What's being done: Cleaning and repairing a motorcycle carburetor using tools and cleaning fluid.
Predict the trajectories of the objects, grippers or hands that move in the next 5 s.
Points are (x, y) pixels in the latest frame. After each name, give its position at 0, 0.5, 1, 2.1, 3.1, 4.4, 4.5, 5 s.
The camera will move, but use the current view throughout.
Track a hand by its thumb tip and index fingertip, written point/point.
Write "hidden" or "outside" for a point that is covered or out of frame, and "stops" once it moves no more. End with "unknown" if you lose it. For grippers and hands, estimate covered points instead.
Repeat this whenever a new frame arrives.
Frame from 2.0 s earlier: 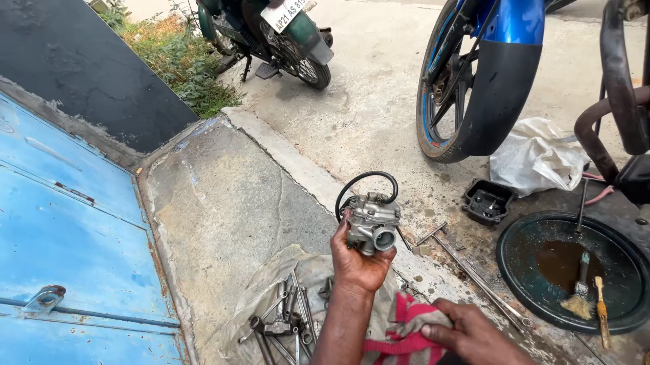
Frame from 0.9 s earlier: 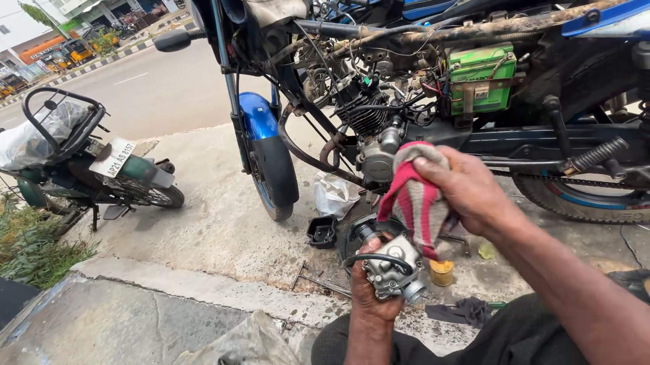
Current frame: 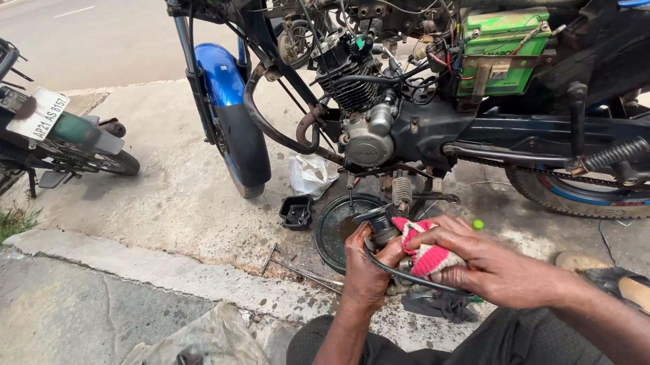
silver carburetor with black hose: (394, 248) (420, 241) (413, 231) (409, 254) (399, 238) (412, 244) (411, 246) (406, 254)
red and grey striped cloth: (429, 250) (441, 219) (428, 251) (466, 236) (430, 252) (457, 242) (457, 253) (437, 291)
left hand: (406, 240)/(400, 230) (420, 232)/(386, 194) (416, 224)/(389, 200) (388, 220)/(397, 221) (392, 220)/(395, 217) (392, 232)/(387, 230) (387, 232)/(384, 230) (376, 242)/(388, 238)
right hand: (430, 270)/(404, 238) (431, 225)/(426, 216) (434, 286)/(420, 255) (457, 262)/(457, 234) (431, 273)/(433, 249) (447, 283)/(439, 250) (454, 286)/(454, 260) (450, 251)/(423, 245)

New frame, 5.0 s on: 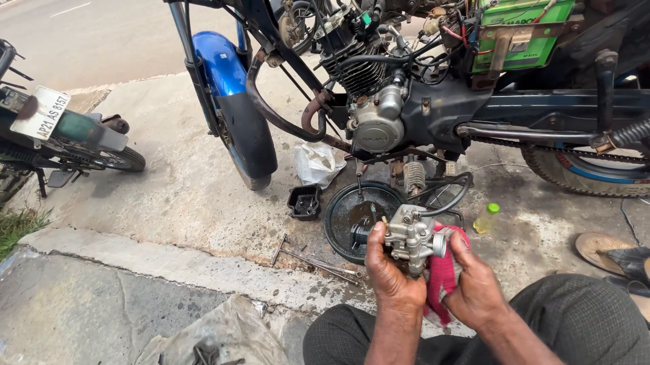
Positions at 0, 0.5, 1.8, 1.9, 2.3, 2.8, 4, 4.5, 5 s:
silver carburetor with black hose: (410, 237) (346, 230) (310, 247) (301, 247) (269, 268) (264, 267) (276, 265) (274, 269) (276, 259)
red and grey striped cloth: (443, 274) (384, 247) (338, 252) (330, 249) (300, 253) (295, 253) (302, 250) (298, 252) (304, 246)
thin metal pick: hidden hidden hidden (377, 264) (411, 273) (406, 273) (356, 222) (367, 215) (381, 207)
left hand: (378, 225)/(392, 221) (316, 227)/(343, 203) (293, 250)/(308, 228) (280, 254)/(294, 235) (258, 274)/(265, 252) (254, 269)/(266, 253) (265, 266)/(274, 248) (260, 271)/(270, 253) (264, 260)/(277, 240)
right hand: (457, 232)/(428, 227) (366, 229)/(363, 209) (354, 272)/(346, 262) (386, 262)/(384, 258) (423, 279)/(421, 273) (411, 276)/(415, 279) (366, 232)/(365, 225) (375, 224)/(381, 220) (375, 221)/(377, 219)

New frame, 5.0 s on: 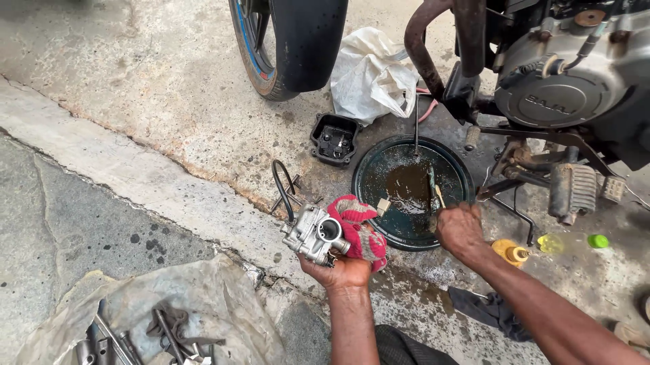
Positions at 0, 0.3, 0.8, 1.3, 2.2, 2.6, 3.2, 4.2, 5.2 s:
silver carburetor with black hose: (315, 235) (346, 239) (411, 262) (453, 274) (536, 344) (534, 350) outside outside outside
red and grey striped cloth: (359, 229) (391, 241) (462, 274) (500, 305) outside outside outside outside outside
thin metal pick: (460, 199) (484, 200) (489, 274) (559, 316) outside outside outside outside outside
left hand: (299, 233)/(320, 207) (327, 235)/(368, 204) (388, 262)/(425, 227) (422, 274)/(464, 254) (495, 345)/(538, 319) (487, 344)/(529, 322) outside outside outside
right hand: (442, 213)/(444, 209) (473, 227)/(473, 225) (493, 288)/(490, 279) (547, 339)/(533, 336) outside outside outside outside outside

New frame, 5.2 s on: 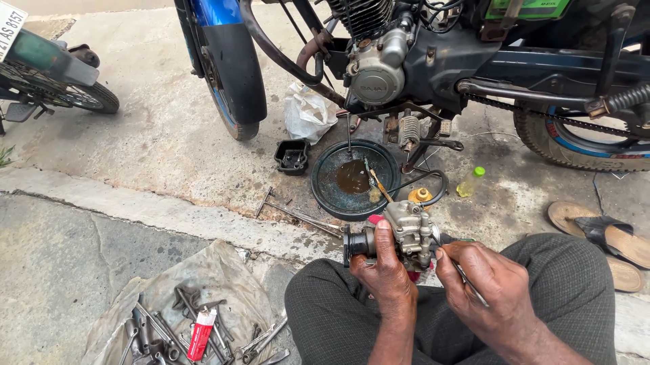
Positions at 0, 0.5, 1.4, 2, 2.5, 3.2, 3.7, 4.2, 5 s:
silver carburetor with black hose: (408, 233) (406, 233) (400, 234) (401, 229) (396, 228) (406, 225) (406, 228) (419, 233) (421, 233)
thin metal pick: (462, 275) (461, 271) (469, 244) (460, 247) (452, 238) (487, 232) (481, 241) (491, 229) (493, 224)
left hand: (383, 227)/(385, 229) (381, 229)/(386, 233) (373, 224)/(379, 226) (374, 221)/(376, 221) (370, 220)/(371, 221) (377, 214)/(379, 214) (380, 215)/(381, 216) (393, 222)/(393, 225) (397, 219)/(394, 223)
right hand: (439, 258)/(446, 254) (436, 256)/(441, 253) (440, 235)/(435, 240) (435, 240)/(437, 233) (438, 241)/(443, 236) (459, 233)/(458, 232) (448, 238)/(458, 241) (452, 235)/(453, 232) (459, 234)/(460, 240)

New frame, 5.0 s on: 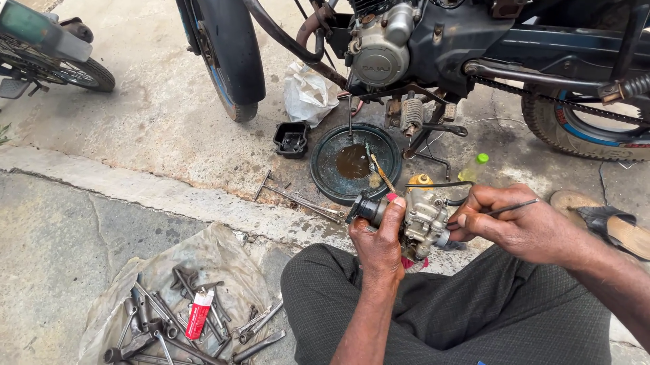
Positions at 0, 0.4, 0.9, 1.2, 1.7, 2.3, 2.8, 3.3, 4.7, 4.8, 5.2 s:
thin metal pick: (495, 212) (499, 203) (468, 272) (468, 277) (470, 266) (476, 267) (479, 268) (486, 254) (485, 270) (480, 270) (455, 248)
left hand: (398, 206)/(395, 210) (403, 199)/(401, 205) (407, 203)/(408, 219) (402, 207)/(403, 222) (397, 209)/(396, 219) (388, 209)/(388, 213) (386, 211)/(383, 214) (386, 215)/(383, 216) (392, 215)/(388, 217) (392, 214)/(389, 216) (382, 207)/(380, 212)
right hand: (460, 221)/(461, 227) (466, 208)/(466, 223) (447, 249)/(456, 243) (444, 254)/(454, 250) (449, 249)/(458, 246) (449, 252)/(453, 250) (451, 255)/(453, 250) (460, 244)/(455, 253) (454, 257)/(461, 253) (452, 258)/(459, 256) (437, 230)/(449, 231)

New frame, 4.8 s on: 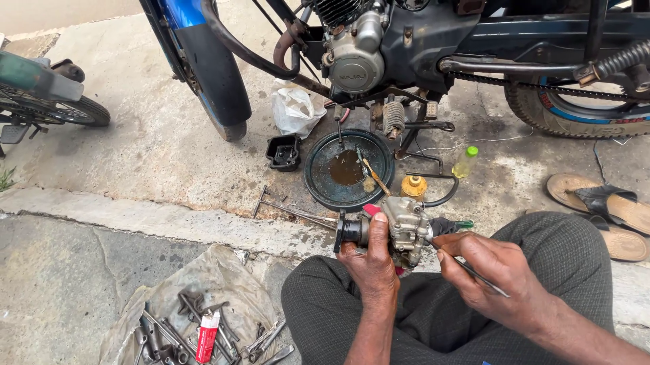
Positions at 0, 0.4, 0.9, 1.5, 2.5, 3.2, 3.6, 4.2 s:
silver carburetor with black hose: (404, 230) (398, 221) (371, 202) (323, 198) (306, 205) (311, 197) (314, 189) (313, 191)
red and grey striped cloth: (401, 269) (402, 259) (381, 234) (333, 223) (327, 218) (328, 212) stops
thin metal pick: (470, 269) (445, 248) (409, 218) hidden hidden hidden hidden hidden
yellow toothbrush: (377, 177) (377, 177) (377, 177) (377, 177) (372, 176) (348, 174) (334, 167) (312, 184)
left hand: (380, 221)/(378, 222) (370, 213)/(369, 218) (348, 194)/(351, 200) (308, 196)/(306, 206) (288, 208)/(295, 211) (296, 202)/(300, 206) (298, 194)/(297, 204) (300, 193)/(304, 197)
right hand: (442, 259)/(449, 257) (426, 232)/(437, 231) (395, 214)/(396, 209) (409, 246)/(421, 241) (390, 191)/(394, 187) (369, 188)/(370, 184) (357, 194)/(358, 177) (335, 210)/(332, 197)

